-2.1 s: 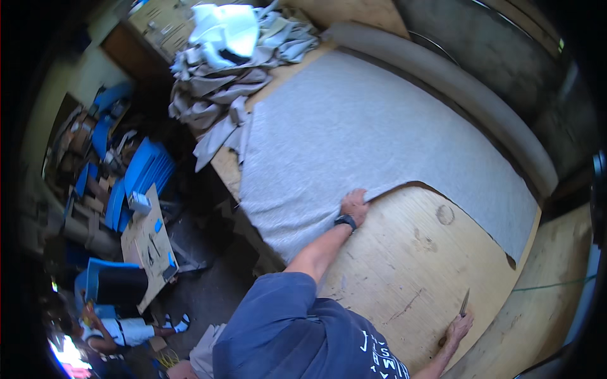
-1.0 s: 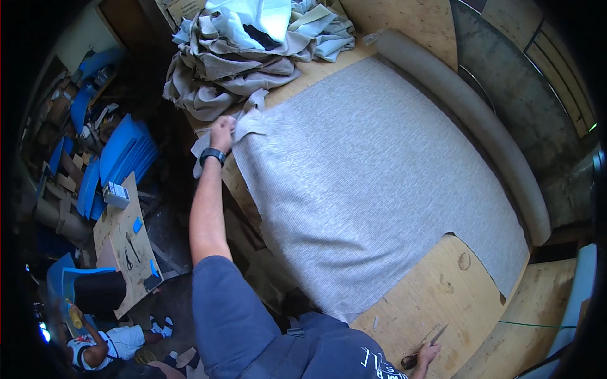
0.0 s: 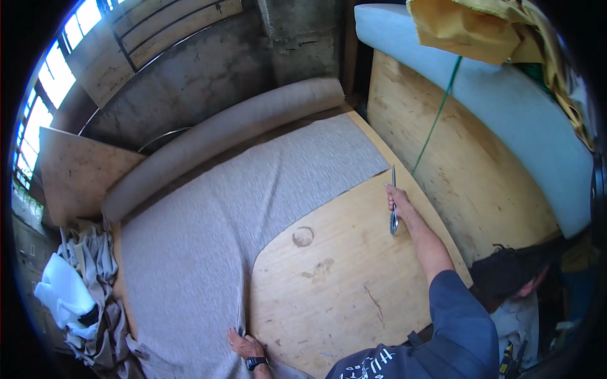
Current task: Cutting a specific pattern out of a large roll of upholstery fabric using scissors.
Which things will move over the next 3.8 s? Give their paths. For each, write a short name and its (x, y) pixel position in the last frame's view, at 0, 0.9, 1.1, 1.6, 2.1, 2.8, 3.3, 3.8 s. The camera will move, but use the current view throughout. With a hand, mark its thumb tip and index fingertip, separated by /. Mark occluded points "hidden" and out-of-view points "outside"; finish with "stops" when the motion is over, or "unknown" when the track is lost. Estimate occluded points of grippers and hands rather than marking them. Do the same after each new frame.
metal tailor's scissors: (394, 201) (411, 221) (428, 234) (465, 289) (464, 304) (450, 212) (448, 169) (420, 189)
large roll of grey fabric with unrolled length: (232, 204) (248, 230) (266, 258) (318, 315) (350, 303) (309, 258) (285, 269) (302, 256)
left hand: (244, 338)/(231, 329) (243, 376)/(240, 374) outside outside outside (223, 263)/(206, 257) (211, 250)/(198, 242) (199, 256)/(186, 247)
right hand: (384, 185)/(386, 192) (401, 205)/(408, 213) (418, 216)/(424, 227) (458, 275)/(462, 282) (459, 293)/(461, 299) (444, 183)/(438, 183) (422, 129)/(422, 132) (417, 176)/(421, 172)

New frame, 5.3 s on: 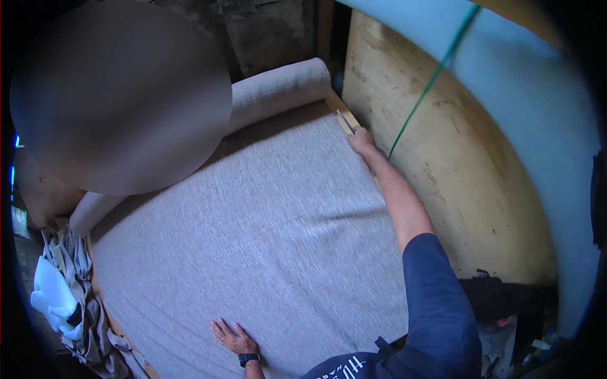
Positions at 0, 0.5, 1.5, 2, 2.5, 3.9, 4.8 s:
metal tailor's scissors: (349, 129) (344, 130) (440, 298) (436, 283) (434, 289) (303, 371) (416, 311)
large roll of grey fabric with unrolled length: (251, 218) (256, 227) (311, 333) (278, 329) (263, 322) (206, 315) (255, 347)
left hand: (236, 326)/(219, 320) (233, 330)/(216, 325) (212, 372)/outside (212, 376)/(216, 378) outside (136, 341)/(138, 343) (186, 366)/(174, 365)
right hand: (347, 136)/(353, 134) (332, 127)/(335, 126) (431, 290)/(437, 280) (428, 283)/(432, 280) (427, 293)/(430, 288) (299, 374)/(293, 357) (411, 308)/(416, 301)

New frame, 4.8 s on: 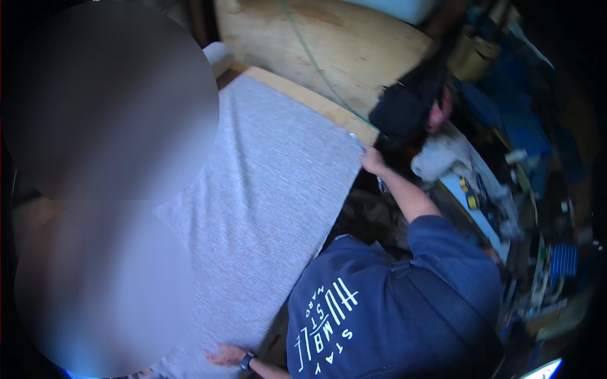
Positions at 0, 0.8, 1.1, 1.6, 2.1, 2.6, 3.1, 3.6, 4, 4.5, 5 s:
metal tailor's scissors: (367, 157) (366, 142) (343, 149) (250, 247) (211, 290) (218, 281) (215, 287) (214, 286) (214, 291) stops
large roll of grey fabric with unrolled length: (242, 218) (223, 201) (208, 223) (174, 274) (184, 314) (175, 307) (175, 307) (182, 277) (179, 267) stops
left hand: (213, 344)/(203, 352) (286, 270)/(270, 272) (313, 240)/(301, 234) (268, 323)/(263, 324) (255, 351)/(256, 349) outside/(244, 376) outside (272, 298)/(270, 294) (259, 326)/(259, 336) (225, 318)/(218, 326) unknown
right hand: (360, 155)/(362, 151) (363, 145)/(366, 145) (341, 154)/(343, 151) (245, 249)/(239, 243) (215, 284)/(202, 277) (223, 275)/(208, 268) (220, 279)/(205, 272) (216, 277)/(202, 269) (217, 284)/(203, 279) stops

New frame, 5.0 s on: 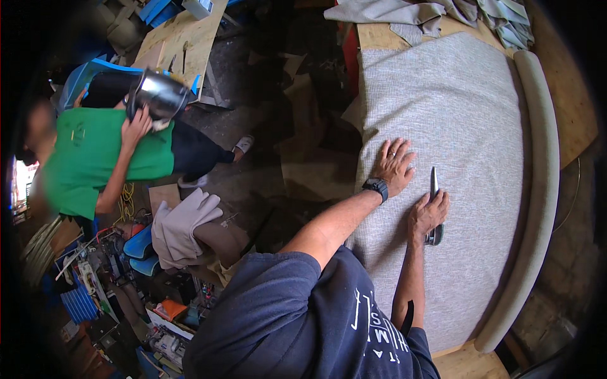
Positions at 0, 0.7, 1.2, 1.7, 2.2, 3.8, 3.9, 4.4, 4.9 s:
irregular grey fabric offcut: (384, 12) (384, 12) (384, 12) (384, 12) (384, 12) (410, 51) (419, 69) outside hidden
right hand: (428, 194)/(443, 190) (423, 194)/(439, 189) (424, 193)/(440, 190) (422, 194)/(438, 190) (426, 193)/(443, 190) (428, 179)/(423, 170) (427, 197)/(425, 187) (357, 196)/(355, 194) (280, 232)/(277, 231)

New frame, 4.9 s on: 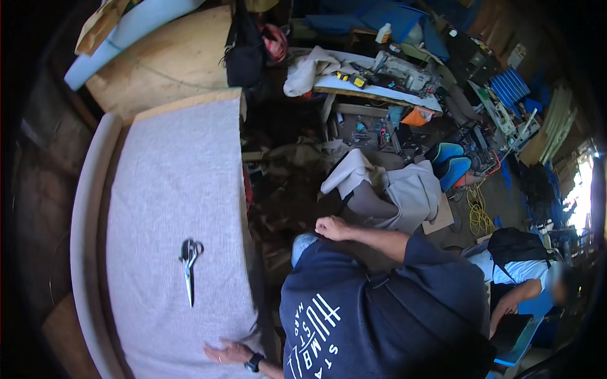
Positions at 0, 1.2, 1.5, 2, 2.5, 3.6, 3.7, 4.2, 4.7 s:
rectangular grey fabric panel: (308, 71) (308, 40) (302, 45) (310, 18) (250, 50) (157, 181) (157, 185) (150, 142) (169, 81)
left hand: (218, 336)/(203, 344) (217, 280)/(202, 296) (217, 279)/(202, 295) (220, 279)/(205, 291) (252, 127)/(204, 129) (234, 230)/(231, 231) (230, 243)/(226, 239) (207, 236)/(206, 237) (183, 239)/(177, 238)
right hand: (316, 230)/(318, 229) (291, 84)/(292, 81) (305, 70)/(303, 61) (316, 21)/(319, 21) (283, 39)/(281, 38) (205, 156)/(206, 158) (197, 152)/(197, 153) (175, 134)/(175, 135) (149, 39)/(144, 43)

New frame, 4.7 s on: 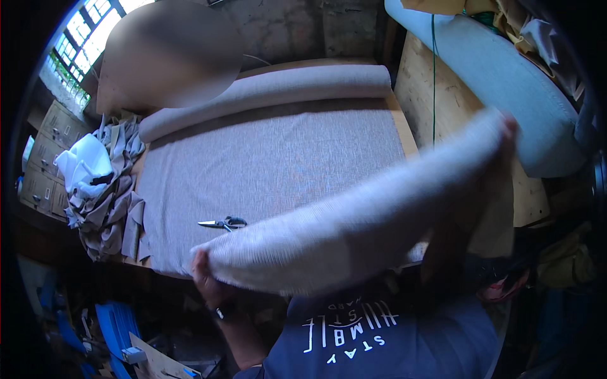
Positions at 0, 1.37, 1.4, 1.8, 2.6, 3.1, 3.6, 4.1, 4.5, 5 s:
rectangular grey fabric panel: (356, 223) (334, 181) (337, 182) (339, 191) (329, 170) (345, 201) (345, 213) (347, 214) (325, 199) (324, 194)
left hand: (196, 256)/(204, 246) (253, 222)/(245, 221) (256, 228)/(248, 225) (256, 237)/(256, 235) (239, 197)/(242, 200) (252, 232)/(249, 237) (253, 250)/(251, 258) (254, 254)/(250, 258) (249, 247)/(247, 252) (229, 226)/(230, 220)
right hand: (464, 122)/(452, 114) (401, 197)/(399, 193) (408, 204)/(405, 200) (405, 244)/(407, 240) (410, 181)/(409, 184) (412, 235)/(417, 239) (414, 253)/(419, 252) (415, 253)/(422, 255) (425, 256)/(430, 257) (419, 253)/(422, 253)

